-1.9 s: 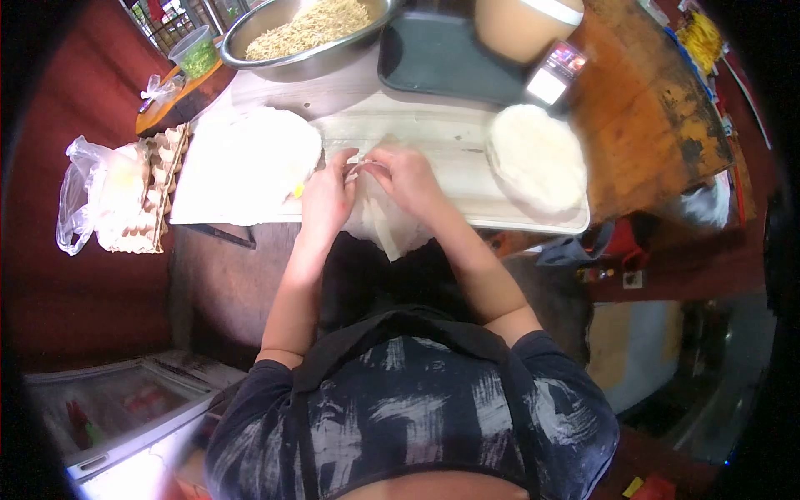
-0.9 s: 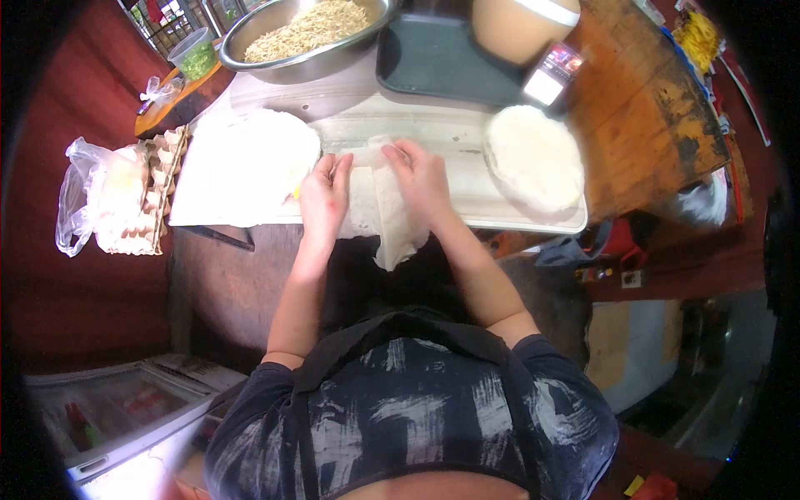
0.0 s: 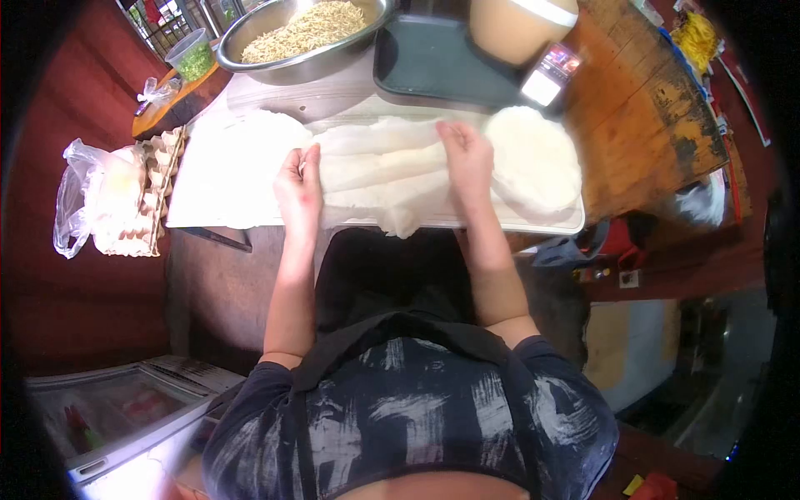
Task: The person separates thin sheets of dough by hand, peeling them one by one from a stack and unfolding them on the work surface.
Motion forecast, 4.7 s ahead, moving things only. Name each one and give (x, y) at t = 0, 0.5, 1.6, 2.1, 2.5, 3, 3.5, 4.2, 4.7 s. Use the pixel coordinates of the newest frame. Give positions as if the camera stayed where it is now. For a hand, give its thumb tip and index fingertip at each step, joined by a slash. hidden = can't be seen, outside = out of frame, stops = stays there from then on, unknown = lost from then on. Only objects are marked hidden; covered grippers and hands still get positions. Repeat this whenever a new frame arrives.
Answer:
thin round dough sheet: (418, 172) (444, 156) (532, 158) (530, 152) (534, 150) (534, 150) hidden hidden hidden
thin round dough sheet: (352, 175) (346, 168) (301, 172) (307, 174) (392, 233) (445, 178) (530, 155) (524, 163) (524, 163)
stack of dough sheets: (252, 161) (252, 161) (252, 161) (252, 161) (252, 161) (252, 161) (252, 161) (339, 187) (382, 194)
left hand: (314, 145)/(313, 167) (288, 140)/(296, 152) (255, 146)/(266, 154) (269, 143)/(276, 142) (420, 191)/(426, 179) (272, 173)/(280, 166) (209, 212)/(219, 215) (335, 213)/(341, 214) (392, 237)/(405, 233)
right hand: (441, 121)/(443, 128) (492, 114)/(488, 128) (564, 133)/(565, 130) (561, 138)/(570, 125) (450, 197)/(445, 134) (474, 151)/(463, 132) (565, 161)/(570, 148) (512, 157)/(519, 142) (423, 234)/(422, 221)

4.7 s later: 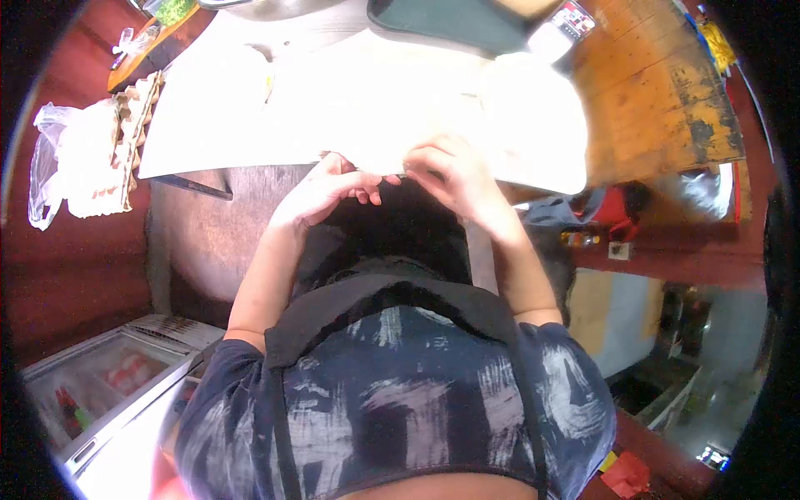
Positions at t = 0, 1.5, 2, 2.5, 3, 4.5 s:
stack of dough sheets: (369, 119) (357, 114) (357, 114) (360, 111) (380, 96) (394, 84)
left hand: (378, 176)/(393, 173) (372, 170)/(380, 182) (371, 163)/(378, 176) (374, 162)/(373, 167) (365, 153)/(347, 140) (346, 124)/(342, 84)
right hand: (413, 175)/(413, 161) (381, 157)/(383, 153) (381, 150)/(384, 145) (381, 162)/(386, 152) (379, 141)/(384, 131) (378, 111)/(375, 99)

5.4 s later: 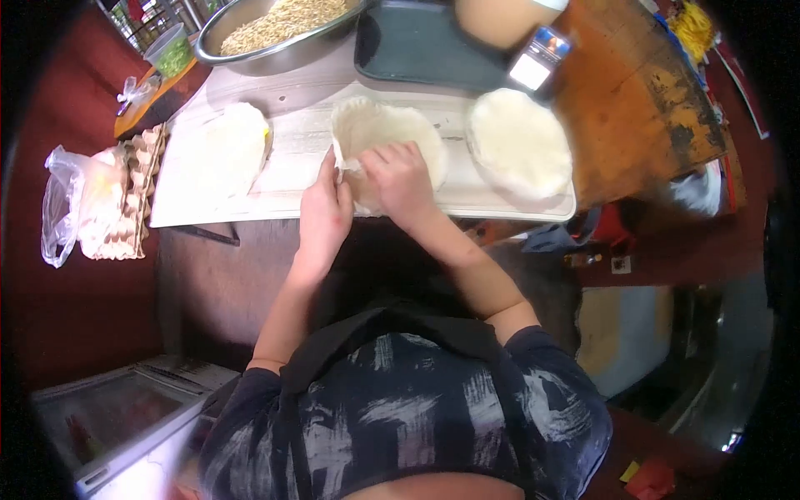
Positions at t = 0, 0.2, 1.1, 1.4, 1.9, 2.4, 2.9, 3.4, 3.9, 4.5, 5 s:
stack of dough sheets: (388, 147) (387, 150) (389, 164) (390, 171) (390, 171) (388, 180) (384, 183) (381, 190) (369, 186) stops
thin round dough sheet: hidden hidden (360, 177) (364, 185) (370, 185) (372, 194) (380, 187) (380, 194) (382, 180) (378, 191) (384, 188)
left hand: (342, 178)/(330, 149) (338, 180)/(328, 151) (336, 179)/(330, 155) (339, 173)/(333, 151) (339, 179)/(337, 161) (341, 177)/(337, 156) (338, 182)/(336, 159) (338, 174)/(338, 158) (324, 175)/(324, 160) stops
right hand: (366, 165)/(365, 160) (367, 165)/(368, 160) (368, 162)/(364, 152) (355, 178)/(353, 170) (368, 160)/(369, 152) (361, 176)/(363, 171) (367, 159)/(374, 152) (360, 170)/(361, 165) (370, 150)/(381, 146) (338, 160)/(345, 155) (361, 148)/(364, 145)

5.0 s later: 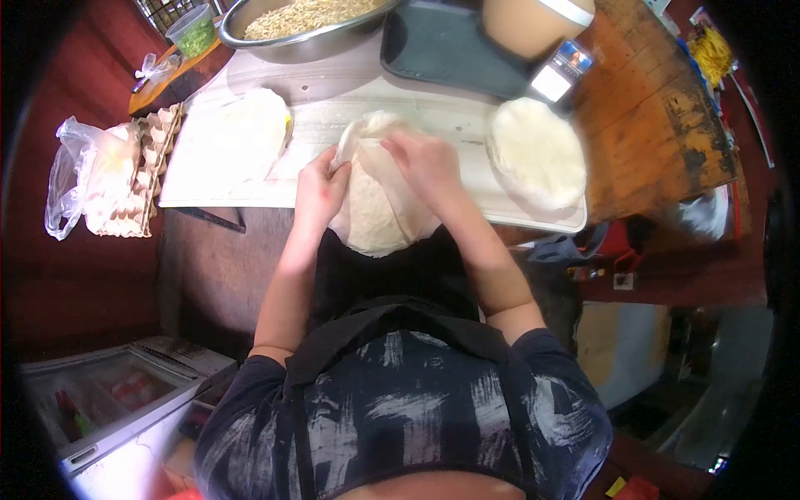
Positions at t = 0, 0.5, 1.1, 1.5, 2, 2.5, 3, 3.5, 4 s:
stack of dough sheets: (385, 186) (381, 181) (381, 173) (383, 163) (377, 159) (374, 156) (357, 149) stops
thin round dough sheet: (405, 185) (414, 174) (421, 164) (412, 157) (414, 156) (414, 158) (409, 154) (405, 159) (416, 171)
left hand: (347, 163)/(343, 146) (341, 162)/(335, 146) (334, 149)/(326, 131) (374, 201)/(374, 165) (380, 224)/(396, 204) (360, 209)/(375, 203) (320, 188)/(332, 190) (358, 202)/(370, 187) (325, 183)/(339, 176)
right hand: (386, 144)/(389, 141) (417, 130)/(421, 130) (445, 119)/(452, 119) (421, 214)/(413, 186) (436, 203)/(429, 190) (451, 191)/(440, 180) (450, 187)/(441, 176) (415, 197)/(403, 183) (436, 195)/(426, 183)

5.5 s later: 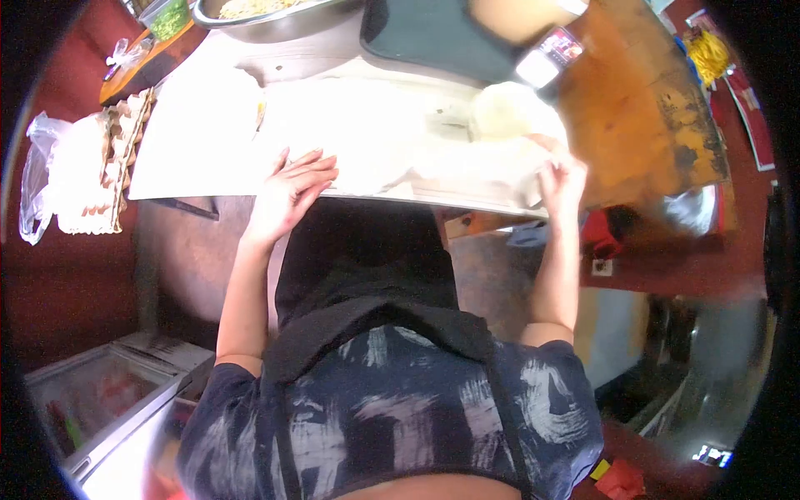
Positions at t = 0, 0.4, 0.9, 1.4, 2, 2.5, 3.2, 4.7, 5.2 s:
stack of dough sheets: (340, 135) (363, 127) (362, 129) (362, 131) (353, 153) stops
thin round dough sheet: (475, 167) (515, 139) stops
left hand: (326, 182)/(334, 170) (330, 169)/(334, 162) (328, 169)/(335, 161) (325, 168)/(330, 159) (337, 216)/(351, 210) (345, 208)/(355, 204) (362, 210)/(371, 204) (361, 200)/(369, 203) (356, 203)/(360, 209)
right hand: (537, 157)/(528, 134) (557, 98)/(552, 100) (554, 138)/(555, 136) (510, 125)/(512, 109) (403, 188)/(398, 178) (392, 197)/(392, 189) (380, 202)/(377, 194) (373, 195)/(375, 185) (376, 151)/(376, 144)

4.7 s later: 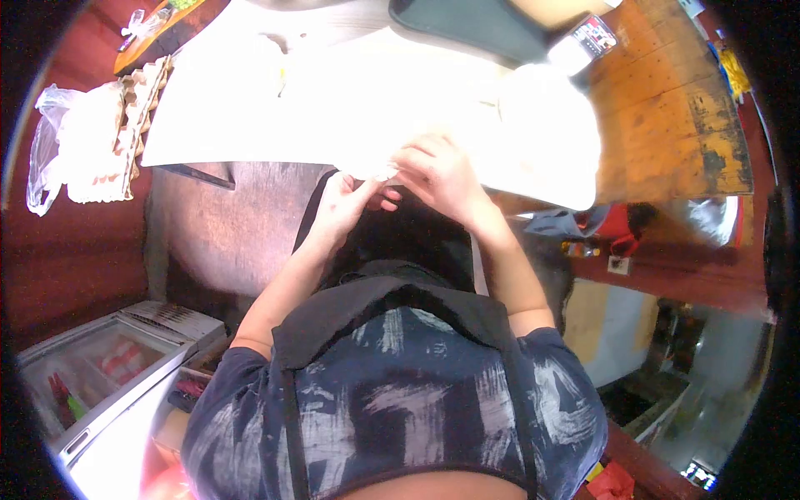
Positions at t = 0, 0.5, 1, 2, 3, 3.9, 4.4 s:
stack of dough sheets: (378, 125) (382, 122) (387, 124) (390, 126) (248, 86) (362, 124) (358, 115)
thin round dough sheet: hidden (390, 148) (396, 140) (448, 100) (525, 95) (545, 123) (545, 123)
left hand: (386, 170)/(393, 175) (380, 173)/(383, 180) (386, 173)/(387, 170) (336, 130)/(325, 104) (191, 99)/(188, 80) (342, 162)/(352, 157) (357, 170)/(367, 169)
right hand: (400, 166)/(402, 156) (405, 121)/(406, 113) (411, 127)/(419, 117) (505, 65)/(502, 78) (579, 64)/(575, 77) (398, 158)/(398, 143) (363, 172)/(371, 160)

